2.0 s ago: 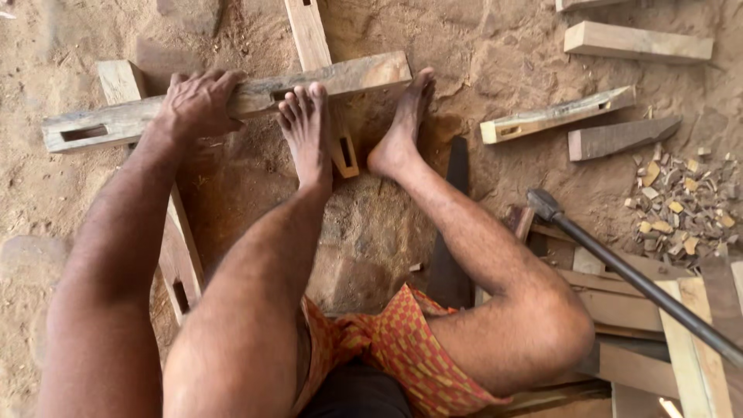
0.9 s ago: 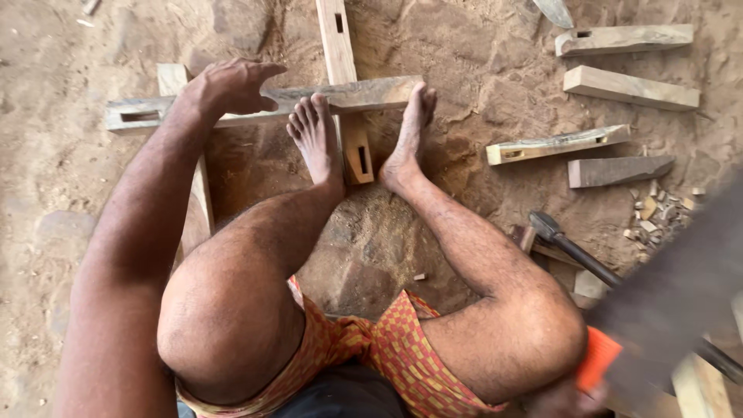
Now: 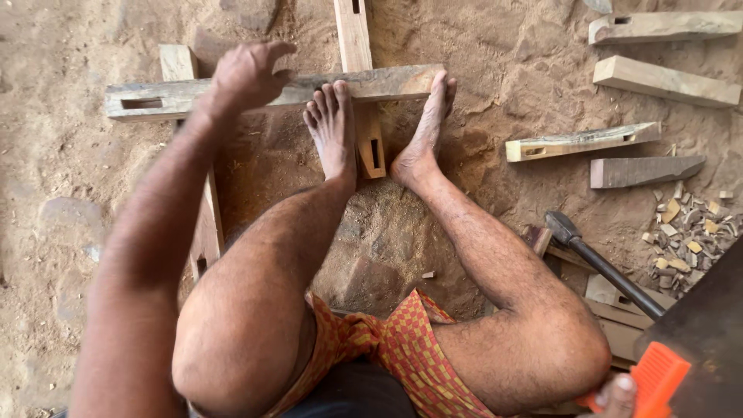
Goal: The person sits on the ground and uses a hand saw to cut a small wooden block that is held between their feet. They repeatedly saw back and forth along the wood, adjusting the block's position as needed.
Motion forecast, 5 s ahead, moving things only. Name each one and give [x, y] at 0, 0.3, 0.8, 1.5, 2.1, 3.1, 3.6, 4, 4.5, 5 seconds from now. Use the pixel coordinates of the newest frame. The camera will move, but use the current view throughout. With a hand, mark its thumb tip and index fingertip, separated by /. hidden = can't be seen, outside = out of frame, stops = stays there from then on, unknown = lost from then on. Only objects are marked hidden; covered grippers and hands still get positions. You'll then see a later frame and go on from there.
hand saw with orange handle: [708, 337] [728, 235] [479, 167] [413, 126] [407, 128] [401, 94] [406, 105] [428, 183] [418, 118] [407, 56]
long grey wooden beam with mortise slots: [276, 92] [276, 92] [266, 90] [263, 96] [256, 97] [257, 96] [256, 94] [273, 97] [267, 95] [260, 92]
left hand: [295, 72]/[297, 48] [310, 48]/[324, 14] [388, 66]/[376, 59] [384, 73]/[367, 73] [381, 75]/[361, 75] [381, 74]/[361, 71] [387, 72]/[366, 69] [394, 76]/[376, 69] [399, 68]/[377, 66] [398, 69]/[377, 63]
right hand: [440, 91]/[450, 86] [542, 318]/[561, 259] [458, 339]/[472, 318] [422, 238]/[433, 208] [423, 242]/[431, 207] [414, 201]/[420, 175] [422, 212]/[427, 186] [441, 303]/[447, 276] [433, 231]/[438, 207] [413, 139]/[415, 117]

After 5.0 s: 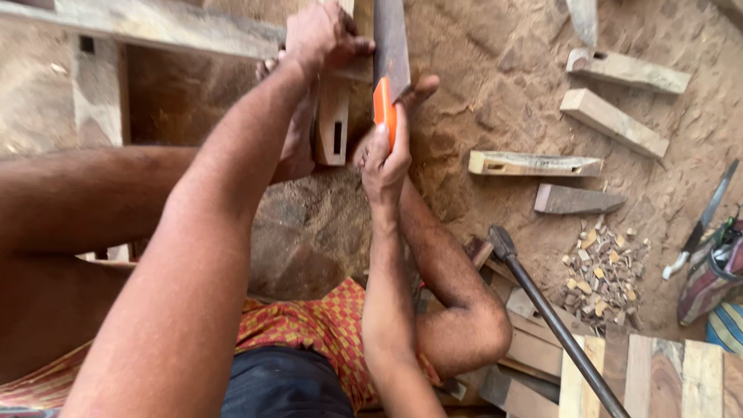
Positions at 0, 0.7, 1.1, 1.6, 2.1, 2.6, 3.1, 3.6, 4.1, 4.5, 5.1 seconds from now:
hand saw with orange handle: [391, 41] [391, 44] [388, 69] [386, 185] [376, 204] [375, 214] [377, 90] [384, 38] [380, 186] [375, 188] [382, 90]
left hand: [377, 49]/[355, 35] [378, 45]/[354, 33] [372, 45]/[348, 33] [375, 48]/[352, 41] [369, 47]/[345, 33] [347, 85]/[364, 43] [350, 73]/[368, 41] [347, 79]/[366, 39] [345, 72]/[360, 36] [347, 70]/[357, 39] [350, 76]/[367, 41]
right hand: [380, 134]/[386, 109] [383, 156]/[391, 130] [383, 198]/[392, 174] [379, 327]/[387, 301] [367, 320]/[377, 297] [373, 369]/[388, 334] [367, 208]/[374, 185] [371, 160]/[379, 133] [371, 318]/[384, 289] [373, 321]/[380, 292] [370, 215]/[379, 191]

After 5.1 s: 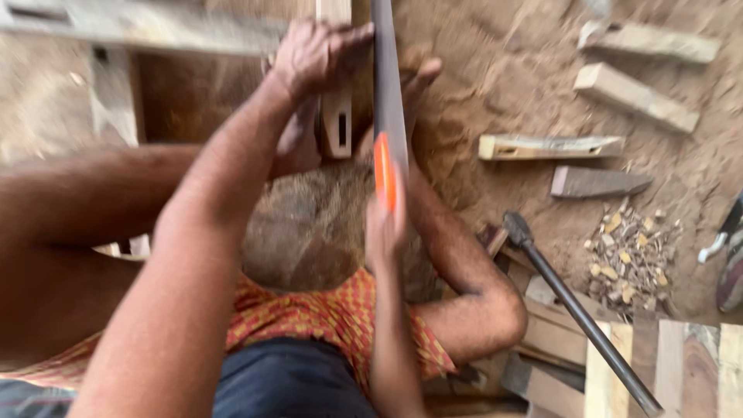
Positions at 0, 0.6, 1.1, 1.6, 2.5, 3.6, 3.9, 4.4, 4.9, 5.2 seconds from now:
hand saw with orange handle: [389, 79] [388, 41] [390, 209] [386, 107] [383, 60] [391, 218] [394, 230] [382, 72] [386, 182] [378, 60]
left hand: [357, 67]/[372, 30] [360, 74]/[373, 25] [360, 69]/[358, 29] [352, 77]/[344, 45] [349, 61]/[347, 36] [349, 64]/[343, 43] [350, 61]/[336, 41] [338, 78]/[346, 23] [340, 74]/[344, 30] [338, 66]/[349, 21]
right hand: [382, 206]/[390, 182] [378, 162]/[393, 136] [389, 362]/[403, 327] [389, 238]/[401, 210] [382, 184]/[391, 156] [405, 362]/[398, 344] [404, 371]/[412, 344] [388, 196]/[397, 165] [398, 311]/[409, 283] [382, 186]/[393, 156]

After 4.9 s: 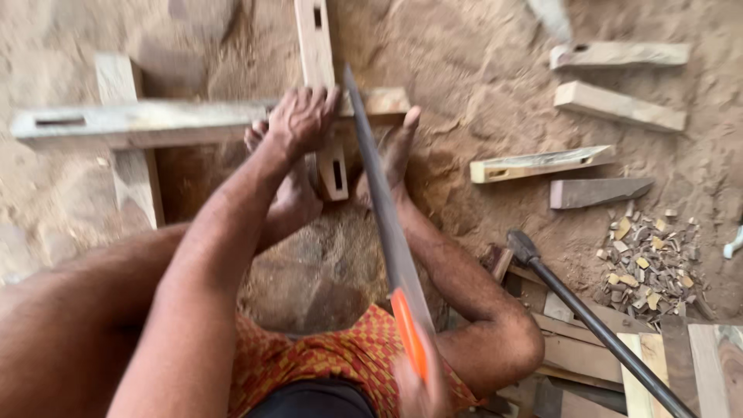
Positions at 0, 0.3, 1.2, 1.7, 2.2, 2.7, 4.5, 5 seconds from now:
hand saw with orange handle: [387, 221] [364, 115] [387, 261] [378, 215] [359, 108] [354, 80] [357, 173] [377, 258]
long grey wooden beam with mortise slots: [212, 121] [215, 118] [212, 124] [223, 118] [217, 117] [216, 114] [239, 126] [238, 126]
left hand: [333, 127]/[332, 89] [331, 120]/[336, 81] [343, 124]/[333, 88] [344, 116]/[333, 93] [347, 129]/[339, 93] [351, 118]/[336, 85] [335, 123]/[328, 97] [338, 124]/[324, 105]
right hand: [412, 347]/[420, 316] [381, 226]/[388, 197] [411, 380]/[421, 349] [377, 170]/[383, 138] [369, 210]/[373, 181] [367, 177]/[371, 151] [372, 297]/[380, 268] [401, 402]/[404, 372]

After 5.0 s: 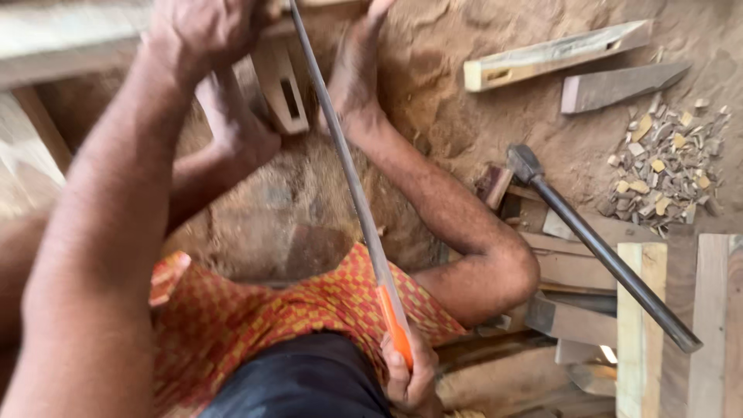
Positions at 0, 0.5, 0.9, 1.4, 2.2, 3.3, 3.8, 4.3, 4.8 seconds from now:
hand saw with orange handle: [352, 186] [340, 132] outside [319, 67] outside [333, 139] [335, 136] [347, 144] [348, 142]
long grey wooden beam with mortise slots: [134, 29] [106, 29] [103, 22] [108, 26] [107, 16] outside outside outside outside
left hand: [276, 13]/outside [286, 5]/outside [294, 2]/outside [288, 2]/outside outside outside outside outside [282, 6]/outside
right hand: [387, 331]/[389, 302] [374, 261]/[379, 234] [334, 102]/[333, 70] [359, 216]/[366, 188] [302, 69]/[312, 37] [440, 6]/outside outside [412, 6]/outside [373, 24]/outside

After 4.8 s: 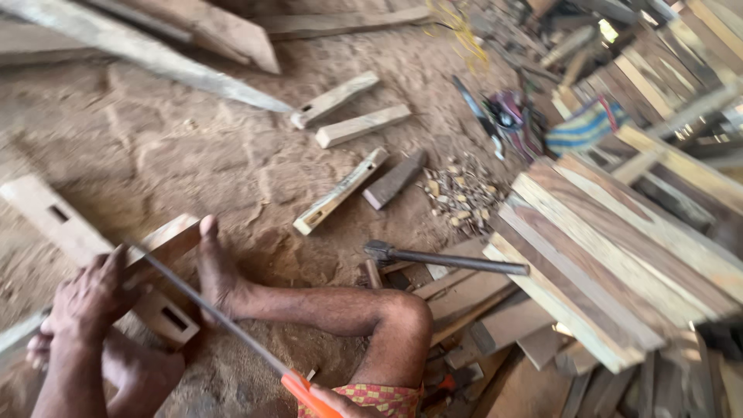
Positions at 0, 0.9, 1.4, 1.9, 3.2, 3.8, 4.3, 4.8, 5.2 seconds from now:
hand saw with orange handle: [232, 329] [204, 290] [282, 352] [218, 320] [237, 329] [197, 302] [137, 263] [157, 303] [242, 368]
long grey wooden beam with mortise slots: [35, 337] outside [4, 375] outside outside [10, 375] outside outside outside
left hand: [149, 282]/[120, 241] [147, 286]/[132, 253] [151, 290]/[128, 253] [153, 290]/[125, 261] [158, 290]/[129, 260] [147, 292]/[126, 264] [143, 296]/[120, 267] [134, 305]/[114, 274] [134, 307]/[115, 278]
right hand: [200, 252]/[201, 235] [295, 360]/[282, 336] outside/[367, 410] [287, 382]/[273, 354] [308, 387]/[292, 363] [292, 386]/[279, 364] [190, 317]/[179, 294] [240, 375]/[229, 353] outside

